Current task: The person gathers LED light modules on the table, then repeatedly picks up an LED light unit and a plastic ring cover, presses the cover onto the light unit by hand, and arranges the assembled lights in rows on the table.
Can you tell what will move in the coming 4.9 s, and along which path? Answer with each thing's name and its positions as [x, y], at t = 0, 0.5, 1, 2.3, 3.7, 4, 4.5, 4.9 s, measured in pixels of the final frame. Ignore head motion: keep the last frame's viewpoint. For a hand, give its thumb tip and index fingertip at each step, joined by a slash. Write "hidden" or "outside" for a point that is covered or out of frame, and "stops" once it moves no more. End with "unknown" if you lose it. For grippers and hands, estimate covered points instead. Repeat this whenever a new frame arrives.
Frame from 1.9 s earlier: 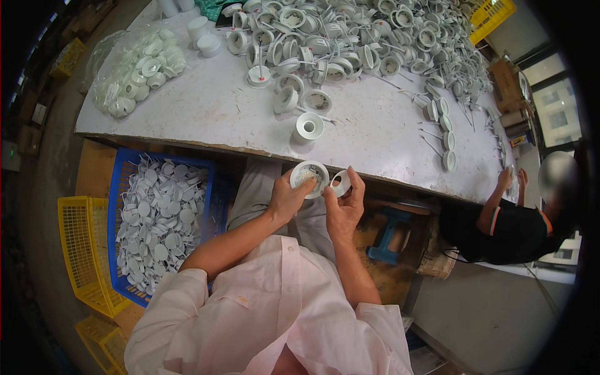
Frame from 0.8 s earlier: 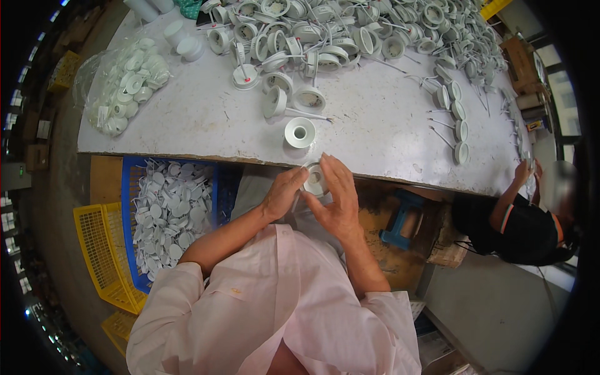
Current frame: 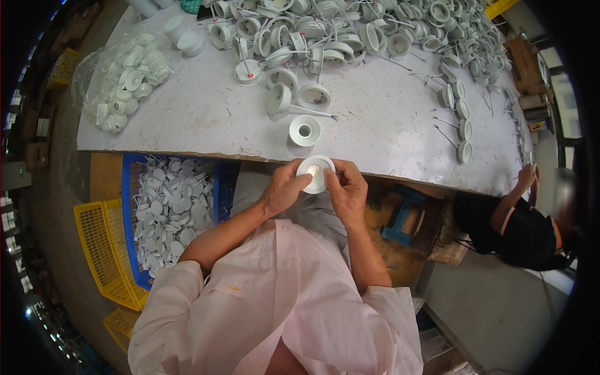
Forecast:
white LED light unit with wire: [316, 174] [314, 176] [318, 175] [327, 174] [450, 114] stops
white plastic ring cover: [316, 174] [314, 176] [318, 175] [327, 174] [451, 113] stops
left hand: [308, 179]/[315, 167] [306, 175]/[311, 167] [308, 177]/[314, 164] [320, 175]/[326, 170] [310, 189]/[315, 186] [306, 189]/[311, 185] [299, 189]/[303, 183] [297, 190]/[302, 186]
right hand: [327, 174]/[328, 163] [326, 175]/[328, 166] [329, 174]/[332, 167] [327, 189]/[344, 159] [442, 114]/[456, 117] [439, 110]/[453, 103] [444, 100]/[449, 94] [446, 99]/[453, 94]

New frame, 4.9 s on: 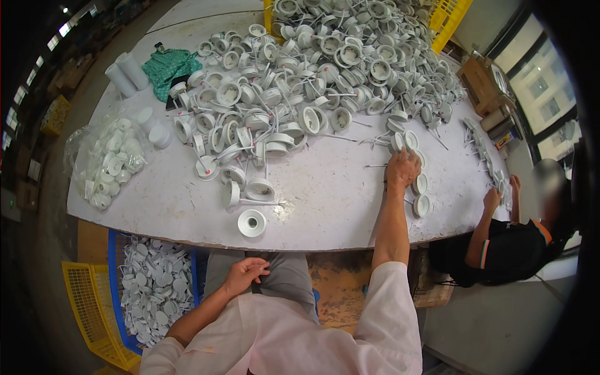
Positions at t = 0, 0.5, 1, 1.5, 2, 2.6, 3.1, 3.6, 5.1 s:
white LED light unit with wire: [340, 118] [341, 119] [369, 161] [305, 273] [290, 267] [280, 262] [273, 260] [253, 262] [235, 262]
left hand: [260, 268]/[265, 264] [259, 270]/[263, 265] [283, 273]/[288, 260] [303, 280]/[312, 255] [297, 269]/[302, 261] [288, 259]/[290, 256] [280, 257]/[285, 258] [263, 266]/[268, 258] [246, 266]/[252, 260]
right hand: [396, 156]/[403, 148] [345, 125]/[352, 124] [381, 163]/[381, 154] [327, 251]/[321, 240] [318, 256]/[314, 240] [305, 255]/[301, 238] [297, 253]/[293, 236] [286, 248]/[284, 230] [269, 230]/[274, 204]

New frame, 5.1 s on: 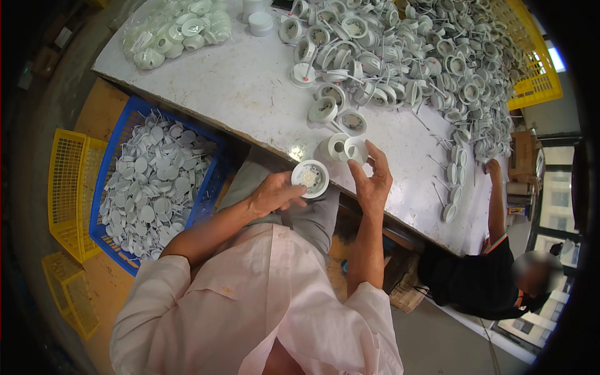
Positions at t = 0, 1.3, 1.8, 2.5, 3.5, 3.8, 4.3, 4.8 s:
white LED light unit with wire: [309, 179] [307, 189] [310, 188] [315, 192] [319, 193] [327, 192] [422, 176] [451, 132]
white plastic ring cover: [355, 151] hidden [320, 193] [315, 192] [319, 193] [327, 192] [423, 177] [452, 131]
left hand: [304, 188]/[307, 185] [312, 192]/[310, 185] [301, 174]/[310, 188] [305, 196]/[310, 191] [310, 202]/[314, 193] [314, 203]/[319, 195] [319, 203]/[323, 192] [296, 207]/[299, 201]

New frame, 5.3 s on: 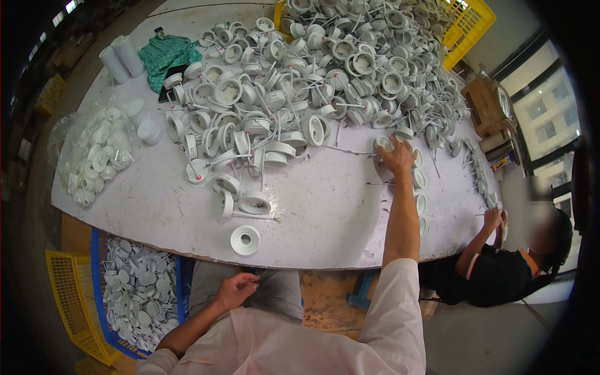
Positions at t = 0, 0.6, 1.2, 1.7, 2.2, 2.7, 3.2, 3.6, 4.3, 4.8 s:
white LED light unit with wire: hidden [383, 118] [389, 117] [408, 155] [293, 331] [257, 302] [250, 290] [229, 290] [221, 282] [221, 280]
white plastic ring cover: [245, 240] [245, 240] [245, 240] [245, 240] [245, 240] [245, 240] [245, 240] [245, 240] [245, 239] [242, 255]
left hand: [253, 288]/[255, 279] [249, 285]/[251, 277] [249, 284]/[251, 277] [268, 297]/[272, 281] [300, 295]/[298, 292] [264, 299]/[272, 280] [257, 286]/[261, 275] [243, 283]/[252, 278] [233, 276]/[242, 268] [235, 275]/[242, 268]
right hand: [379, 149]/[392, 139] [376, 125]/[392, 111] [386, 125]/[397, 110] [395, 163]/[427, 143] [319, 312]/[294, 300] [285, 284]/[283, 268] [270, 273]/[268, 267] [275, 251]/[280, 232] [253, 249]/[255, 218] [255, 264]/[252, 237]

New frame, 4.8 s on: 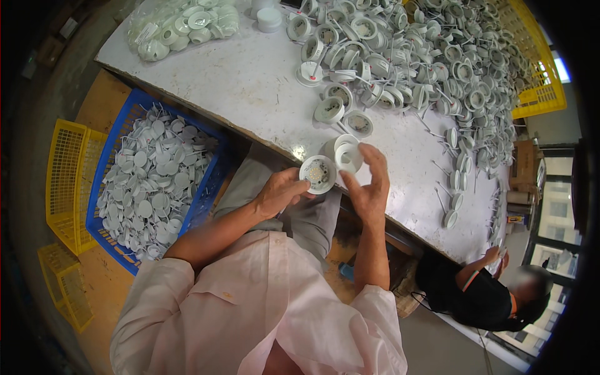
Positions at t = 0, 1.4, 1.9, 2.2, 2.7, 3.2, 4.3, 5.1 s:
white LED light unit with wire: [318, 174] [319, 189] [318, 189] [319, 189] [323, 194] [391, 190] [455, 156] [450, 161]
white plastic ring cover: [349, 158] [319, 189] [318, 189] [319, 189] [323, 194] [392, 191] [455, 156] [452, 162]
white LED light unit with wire: [417, 96] [417, 96] [417, 96] [417, 96] [417, 96] [417, 96] [417, 96] [435, 99]
left hand: [307, 183]/[313, 180] [310, 192]/[310, 190] [308, 193]/[309, 187] [309, 191]/[310, 190] [315, 199]/[316, 198] [337, 201]/[340, 193] [316, 207]/[320, 204] [307, 211]/[313, 205]
right hand: [341, 176]/[359, 148] [328, 191]/[334, 180] [324, 188]/[328, 185] [326, 189]/[330, 186] [314, 212]/[338, 182] [378, 200]/[398, 182] [442, 148]/[451, 147] [431, 111]/[434, 107]

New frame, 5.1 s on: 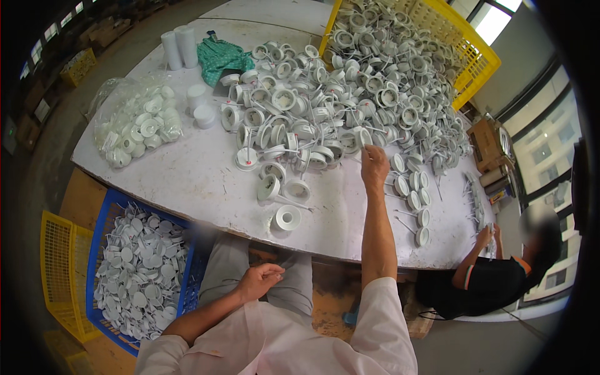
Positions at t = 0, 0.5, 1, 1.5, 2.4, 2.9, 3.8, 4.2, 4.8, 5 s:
white LED light unit with wire: [363, 139] [399, 202] [324, 263] [302, 255] [266, 251] [266, 252] [269, 255] [271, 260] stops
white plastic ring cover: [288, 217] [288, 217] [288, 217] [288, 217] [291, 216] [294, 217] [269, 258] stops
left hand: [277, 278]/[282, 271] [317, 271]/[320, 247] [317, 272]/[321, 268] [296, 270]/[296, 258] [261, 264]/[266, 258] [262, 263]/[268, 257] [263, 265]/[270, 264] [267, 268]/[270, 265] [265, 266]/[266, 260] [267, 267]/[270, 263]
right hand: [365, 151]/[367, 146] [399, 219]/[399, 216] [346, 273]/[353, 258] [310, 254]/[314, 247] [285, 231]/[302, 202] [291, 228]/[304, 205] [271, 273]/[275, 243] [276, 271]/[282, 245] [281, 258]/[284, 253] [283, 257]/[286, 253]

